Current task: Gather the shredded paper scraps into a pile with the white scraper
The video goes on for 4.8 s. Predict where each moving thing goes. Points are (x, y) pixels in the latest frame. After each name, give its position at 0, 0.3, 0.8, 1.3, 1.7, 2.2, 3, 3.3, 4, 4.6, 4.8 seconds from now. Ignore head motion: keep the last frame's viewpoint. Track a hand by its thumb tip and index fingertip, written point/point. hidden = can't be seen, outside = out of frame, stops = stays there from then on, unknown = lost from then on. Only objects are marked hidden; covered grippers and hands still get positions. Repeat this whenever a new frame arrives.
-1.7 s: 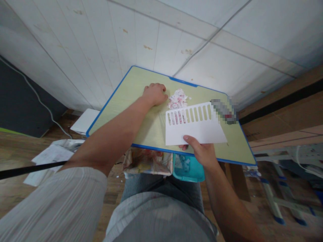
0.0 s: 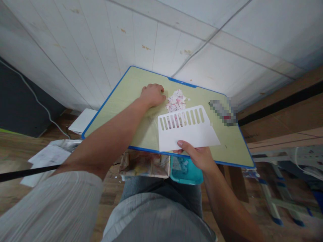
left hand: (163, 97)/(163, 92) (162, 97)/(163, 94) (158, 98)/(160, 96) (161, 95)/(160, 93) (161, 93)/(160, 91) (161, 93)/(161, 90) (157, 94)/(157, 93) (154, 104)/(152, 99) (156, 105)/(152, 98) stops
right hand: (176, 140)/(179, 148) (195, 127)/(191, 135) (192, 147)/(192, 153) unknown

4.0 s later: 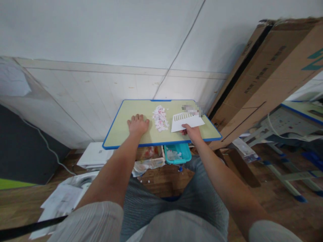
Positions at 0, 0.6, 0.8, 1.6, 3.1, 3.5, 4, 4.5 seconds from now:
small white paper scrap: hidden hidden hidden (170, 130) (174, 137) hidden hidden hidden
small white paper scrap: hidden hidden hidden hidden hidden (174, 135) (175, 137) (176, 141)
right hand: (180, 124)/(182, 125) (176, 120)/(178, 121) (176, 121)/(178, 121) (180, 121)/(181, 122) (185, 127)/(187, 131) stops

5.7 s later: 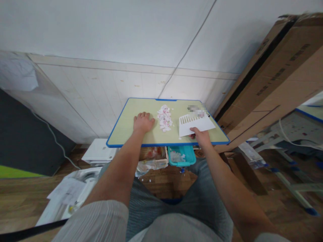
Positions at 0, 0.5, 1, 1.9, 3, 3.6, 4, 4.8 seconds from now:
left hand: (153, 119)/(149, 115) (152, 119)/(150, 115) (153, 119)/(150, 115) (153, 119)/(150, 115) (152, 119)/(150, 115) (153, 119)/(149, 115) (152, 119)/(150, 115) (152, 111)/(154, 109)
right hand: (190, 128)/(192, 131) (191, 130)/(193, 131) (190, 123)/(192, 127) (191, 130)/(193, 131) (190, 131)/(192, 131) (191, 129)/(193, 130) (189, 125)/(191, 127) (170, 123)/(175, 126)

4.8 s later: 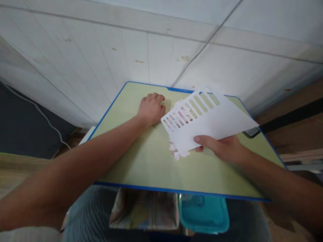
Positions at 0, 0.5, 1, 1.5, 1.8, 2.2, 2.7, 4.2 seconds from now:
small white paper scrap: (185, 154) (185, 154) (187, 159) (194, 184) (200, 194) (201, 195) hidden hidden
right hand: (191, 140)/(199, 148) (198, 141)/(203, 153) (200, 148)/(207, 154) (200, 167)/(210, 172) (205, 174)/(210, 179) (204, 173)/(209, 176) (201, 139)/(210, 148) (203, 164)/(213, 166)

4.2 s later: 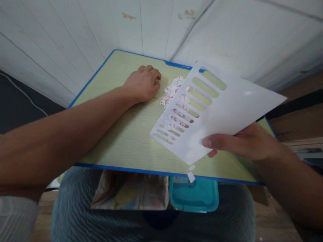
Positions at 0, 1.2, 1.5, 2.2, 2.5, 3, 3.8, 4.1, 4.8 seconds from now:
right hand: (198, 147)/(209, 149) (198, 157)/(204, 157) (196, 162)/(201, 159) (190, 127)/(207, 138) (193, 122)/(209, 133) (195, 138)/(209, 141) (196, 115)/(208, 131) (191, 122)/(203, 136) (194, 124)/(206, 136)

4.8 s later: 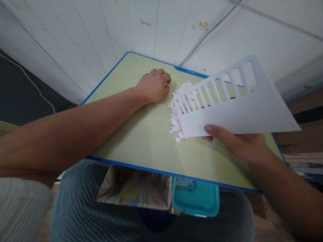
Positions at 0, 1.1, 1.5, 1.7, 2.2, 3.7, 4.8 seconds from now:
right hand: (201, 128)/(211, 141) (192, 149)/(194, 142) (196, 155)/(202, 156) (200, 160)/(205, 157) (199, 140)/(205, 146) (203, 152)/(211, 154) (205, 137)/(214, 139)

